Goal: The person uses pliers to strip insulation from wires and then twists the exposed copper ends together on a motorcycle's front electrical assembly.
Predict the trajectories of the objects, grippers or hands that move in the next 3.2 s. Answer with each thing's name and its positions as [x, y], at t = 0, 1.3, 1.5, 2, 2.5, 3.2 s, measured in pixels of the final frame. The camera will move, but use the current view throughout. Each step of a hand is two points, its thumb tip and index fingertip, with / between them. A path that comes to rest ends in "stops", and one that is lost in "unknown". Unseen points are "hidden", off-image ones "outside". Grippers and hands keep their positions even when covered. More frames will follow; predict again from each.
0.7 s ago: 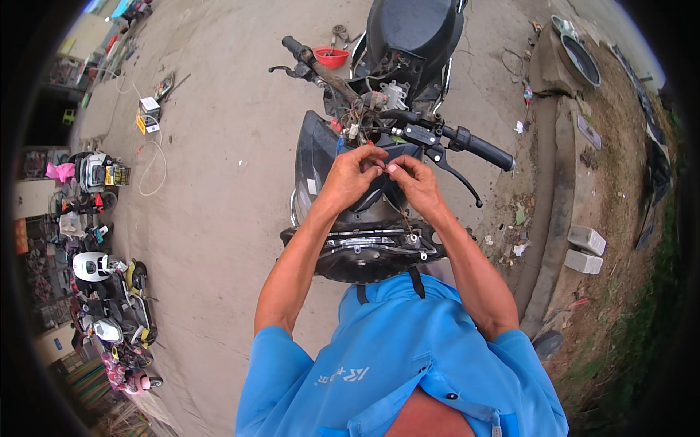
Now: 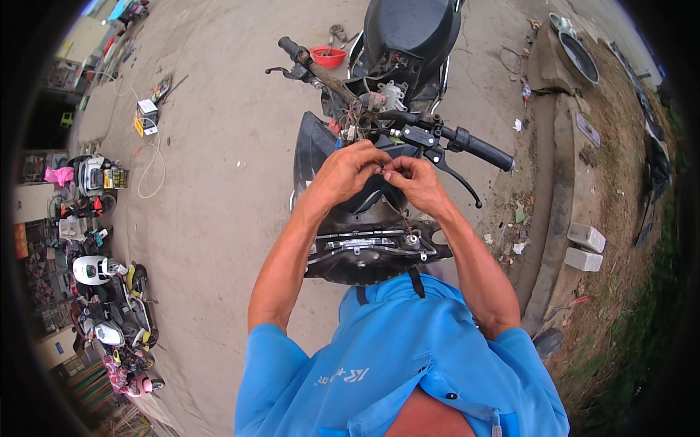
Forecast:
thin red and black wires: [382, 169] [380, 171] [382, 171] [375, 175] [360, 169] [446, 264]
dark gray rag: hidden hidden hidden hidden [496, 350] [457, 350]
left hand: [377, 169]/[384, 159] [380, 170]/[383, 178] [383, 171]/[385, 175] [377, 176]/[381, 178] [355, 164]/[364, 169] [454, 282]/[456, 271]
right hand: [385, 174]/[386, 173] [389, 169]/[388, 173] [389, 170]/[390, 171] [382, 172]/[385, 173] [397, 203]/[413, 180] [469, 351]/[467, 357]

